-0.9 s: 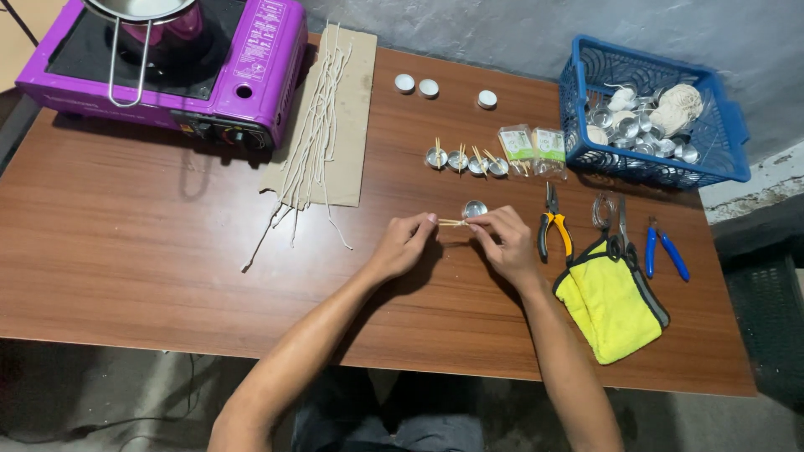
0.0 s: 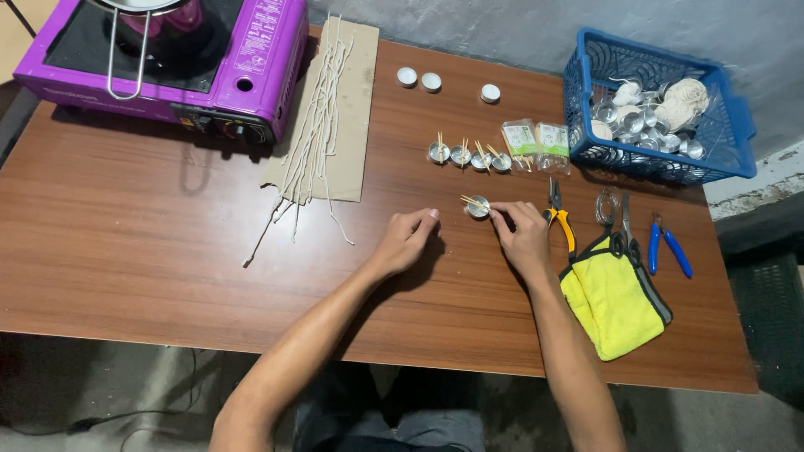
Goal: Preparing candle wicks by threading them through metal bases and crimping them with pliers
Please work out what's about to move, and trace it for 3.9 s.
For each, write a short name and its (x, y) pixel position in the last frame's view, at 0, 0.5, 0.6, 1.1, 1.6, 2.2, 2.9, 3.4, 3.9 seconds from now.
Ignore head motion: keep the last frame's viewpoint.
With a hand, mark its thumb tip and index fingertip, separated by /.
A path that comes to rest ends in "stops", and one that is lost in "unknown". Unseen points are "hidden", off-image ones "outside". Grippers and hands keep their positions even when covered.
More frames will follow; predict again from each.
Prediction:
aluminum tealight cup: (477, 207) (479, 207) (479, 207) (479, 209) (481, 208) (481, 207) (434, 180) stops
toothpick holder with wick: (476, 203) (479, 205) (479, 205) (481, 206) (481, 206) (481, 206) (434, 179) stops
left hand: (439, 211)/(433, 235) (431, 206)/(436, 230) (424, 202)/(433, 225) (423, 201)/(434, 222) (423, 203)/(434, 225) (417, 201)/(429, 222) (394, 185)/(406, 204) (433, 207)/(437, 192) (424, 198)/(435, 191)
right hand: (491, 211)/(490, 208) (478, 221)/(493, 199) (475, 222)/(490, 202) (477, 222)/(491, 206) (478, 221)/(492, 206) (479, 220)/(493, 206) (429, 196)/(449, 180) (486, 188)/(487, 189) (481, 191)/(482, 191)

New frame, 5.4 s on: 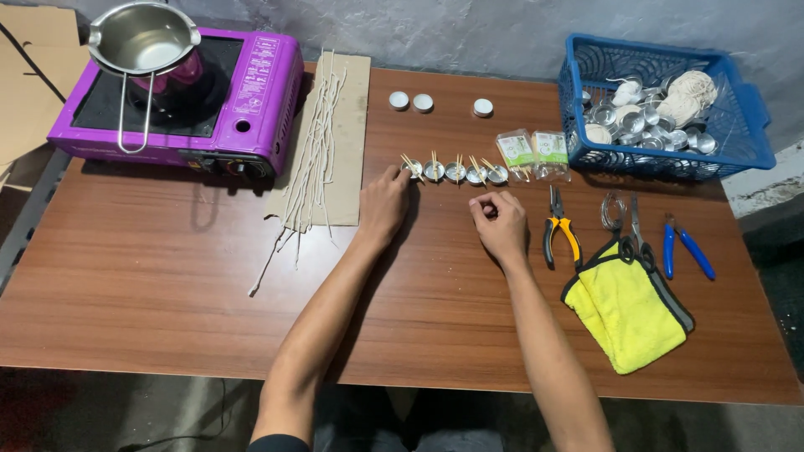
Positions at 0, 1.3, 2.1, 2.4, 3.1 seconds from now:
left hand: (401, 185)/(407, 178) (405, 180)/(411, 178) (385, 195)/(386, 187) (328, 183)/(314, 175) (326, 187)/(321, 189)

